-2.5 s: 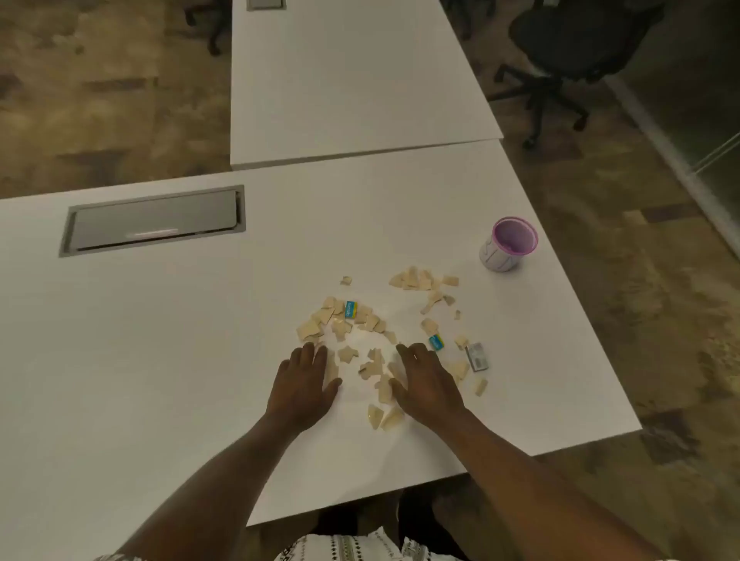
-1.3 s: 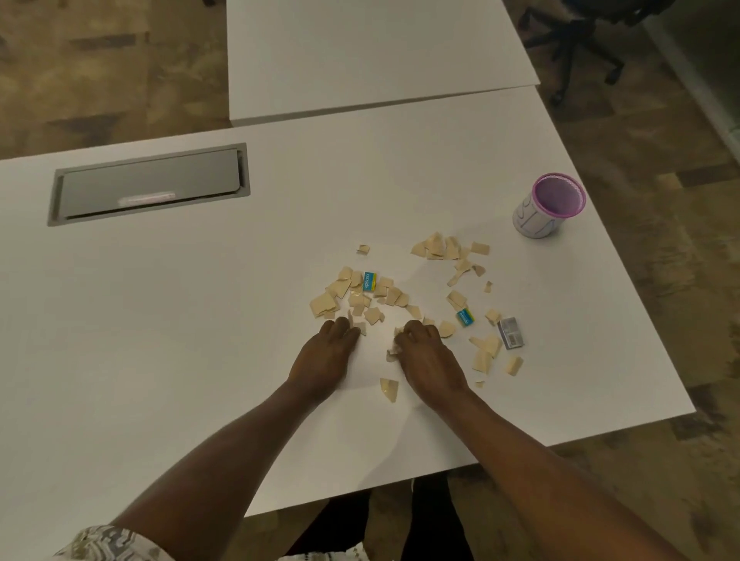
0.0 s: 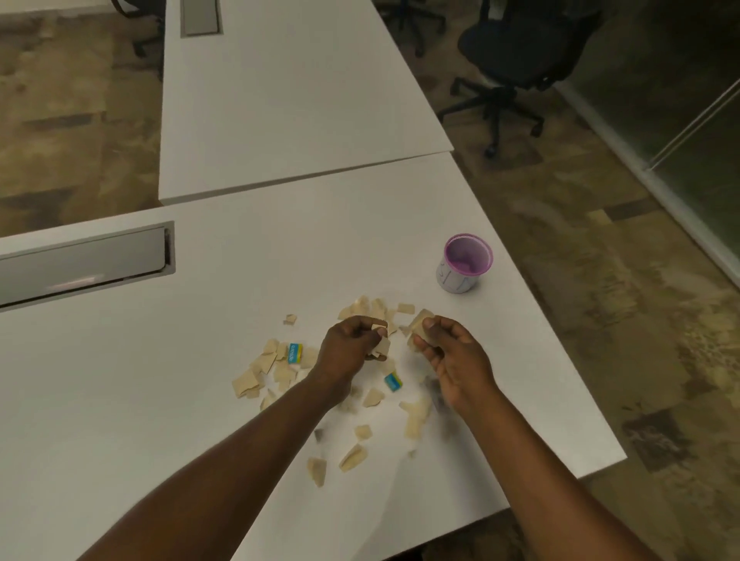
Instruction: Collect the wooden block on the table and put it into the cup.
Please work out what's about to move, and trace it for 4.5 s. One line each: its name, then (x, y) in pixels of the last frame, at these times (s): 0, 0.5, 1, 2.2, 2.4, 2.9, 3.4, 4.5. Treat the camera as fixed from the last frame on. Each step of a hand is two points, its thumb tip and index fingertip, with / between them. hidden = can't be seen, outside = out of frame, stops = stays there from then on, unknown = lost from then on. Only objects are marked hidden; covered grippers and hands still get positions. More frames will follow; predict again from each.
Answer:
handful of wooden pieces: (421, 327) (479, 249) (470, 258) stops
handful of wooden pieces: (379, 341) (465, 249) (463, 257) hidden hidden hidden hidden hidden
handful of wooden pieces: (322, 364) (322, 364) (322, 364) (322, 364) (318, 364) (299, 379) (289, 379) (311, 385)
handful of wooden pieces: hidden hidden hidden (264, 359) (250, 375) (257, 370) (264, 365) hidden
left hand: (379, 333)/(384, 331) (459, 240)/(460, 241) (480, 240)/(466, 241) (262, 400)/(250, 379) (266, 425)/(251, 402) (289, 406)/(256, 355) (265, 403)/(266, 369) (282, 402)/(302, 369)
right hand: (424, 324)/(425, 322) (484, 245)/(486, 243) (489, 242)/(487, 242) (349, 393)/(357, 365) (326, 401)/(330, 376) (282, 405)/(309, 345) (304, 391)/(301, 365) (335, 409)/(308, 385)

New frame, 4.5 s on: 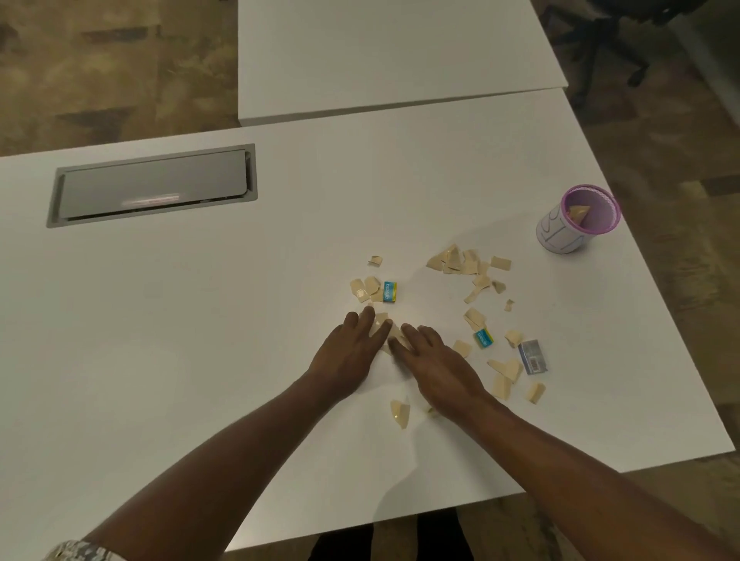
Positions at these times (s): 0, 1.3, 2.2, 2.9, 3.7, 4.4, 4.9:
handful of wooden pieces: (393, 332) (437, 339) (444, 330) (490, 305) (597, 196) (580, 218) (580, 218)
handful of wooden pieces: hidden (401, 323) (410, 334) (436, 294) hidden hidden hidden
left hand: (366, 344)/(387, 314) (375, 336)/(398, 302) (395, 338)/(406, 322) (438, 294)/(442, 295) (587, 185)/(589, 186) (598, 180)/(589, 180) (514, 226)/(499, 237)
right hand: (421, 359)/(394, 331) (436, 339)/(436, 333) (442, 332)/(447, 325) (494, 304)/(498, 300) (608, 200)/(610, 197) (621, 193)/(622, 199) (530, 253)/(531, 256)

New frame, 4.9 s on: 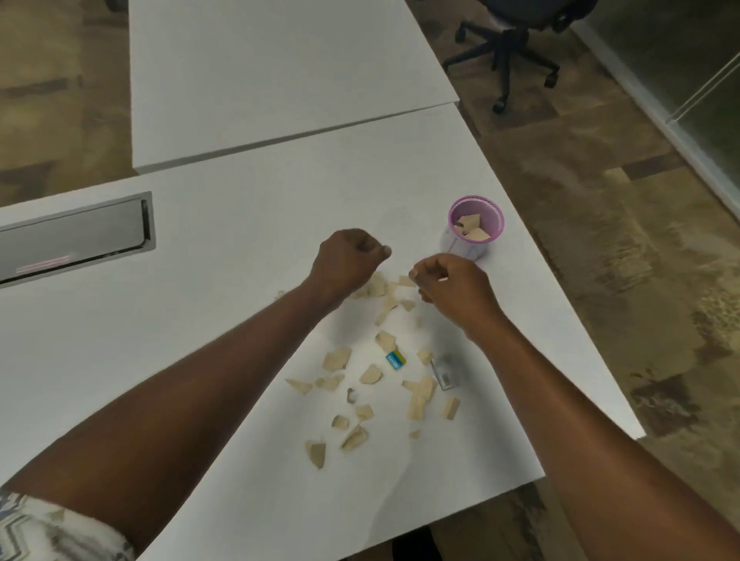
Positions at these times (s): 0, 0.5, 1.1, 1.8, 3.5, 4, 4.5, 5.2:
small blue and yellow block: hidden (299, 323) (294, 348) (288, 377) hidden hidden (473, 229) (473, 229)
handful of wooden pieces: (386, 342) (378, 341) (353, 363) (339, 365) (470, 229) (476, 220) (467, 219) (467, 219)
left hand: (388, 249)/(379, 260) (294, 346)/(295, 307) (287, 349)/(308, 336) (305, 378)/(293, 366) (429, 241)/(438, 232) unknown
right hand: (412, 273)/(416, 275) (389, 371)/(379, 341) (359, 375)/(351, 348) (361, 388)/(340, 367) (475, 233)/(476, 227) (490, 205)/(486, 205) (495, 196)/(486, 203) (408, 332)/(408, 330)

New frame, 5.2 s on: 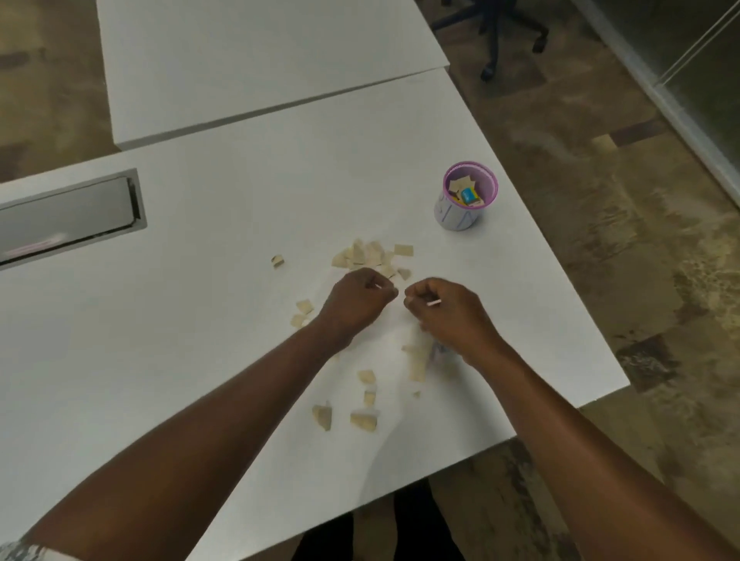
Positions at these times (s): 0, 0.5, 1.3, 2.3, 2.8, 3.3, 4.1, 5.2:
pointed wooden piece: (323, 416) (321, 399) (319, 372) hidden hidden hidden hidden hidden
oblong wooden piece: (364, 421) (364, 421) (352, 373) hidden hidden hidden hidden hidden
handful of wooden pieces: (417, 363) (416, 375) (367, 346) (365, 338) (364, 334) (379, 324) (477, 184) (468, 188)
left hand: (394, 288)/(391, 291) (366, 445)/(338, 376) (319, 391)/(297, 332) (311, 366)/(331, 329) (321, 351)/(324, 345) (306, 325)/(320, 325) (449, 173)/(465, 169) (340, 235)/(340, 227)
right hand: (408, 297)/(408, 296) (407, 383)/(425, 372) (348, 396)/(352, 330) (363, 356)/(349, 348) (368, 334)/(360, 333) (376, 320)/(377, 312) (485, 173)/(489, 174) (416, 248)/(417, 234)

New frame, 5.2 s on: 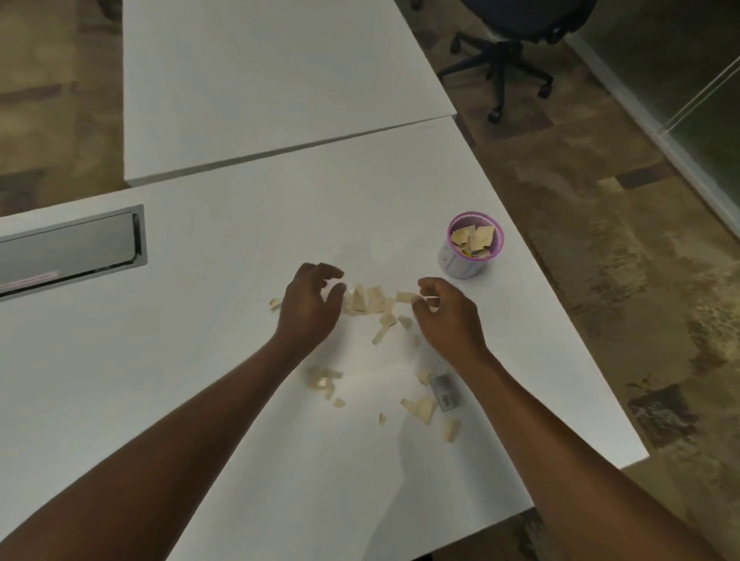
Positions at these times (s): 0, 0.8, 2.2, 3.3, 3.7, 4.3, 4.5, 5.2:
handful of wooden pieces: (369, 301) (349, 343) (383, 354) (474, 233) (479, 237) (462, 231) (462, 233) (472, 241)
left hand: (339, 284)/(340, 275) (322, 396)/(316, 350) (316, 366)/(325, 371) (470, 219)/(462, 219) (462, 217)/(463, 218) (426, 236)/(436, 237) (414, 246)/(425, 247) (427, 245)/(438, 221)
right hand: (418, 300)/(420, 284) (371, 375)/(342, 333) (373, 355)/(369, 353) (477, 231)/(477, 228) (500, 230)/(482, 229) (465, 258)/(463, 248) (456, 255)/(463, 244) (445, 309)/(441, 296)

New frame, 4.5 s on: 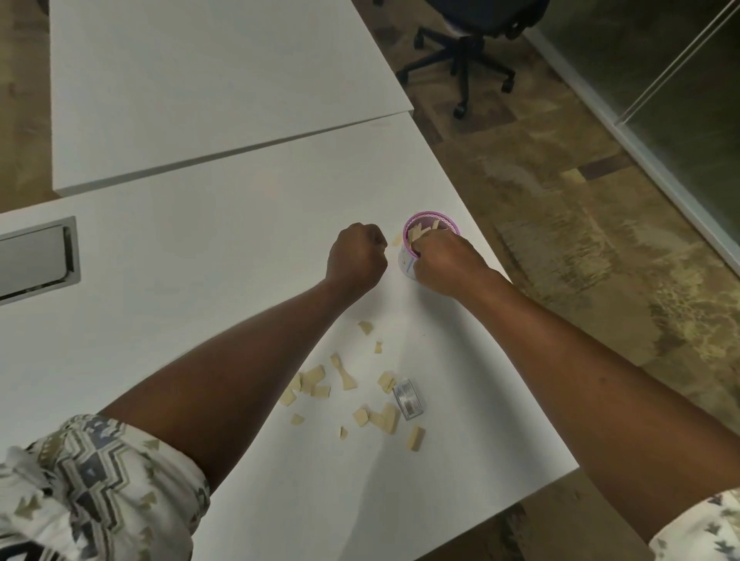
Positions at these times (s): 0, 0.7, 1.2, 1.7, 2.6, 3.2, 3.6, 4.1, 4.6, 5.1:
thin wooden strip: hidden hidden (418, 214) (418, 214) (423, 201) (428, 190) (426, 241) stops
small wooden chip: (397, 241) (397, 241) (397, 241) (397, 241) (397, 241) (397, 241) (397, 241) (397, 241) (369, 203) hidden
left hand: (370, 249)/(382, 249) (386, 246)/(397, 221) (387, 232)/(384, 235) (414, 213)/(423, 196) (419, 228)/(410, 228) (412, 189)/(415, 194) (421, 201)/(427, 198) (383, 234)/(387, 217) (378, 206)/(384, 210) (397, 228)/(424, 207)
right hand: (413, 256)/(421, 244) (402, 314)/(398, 300) (365, 347)/(380, 306) (361, 353)/(374, 306) (363, 350)/(376, 304) (368, 349)/(377, 304) (369, 349)/(377, 307) stops

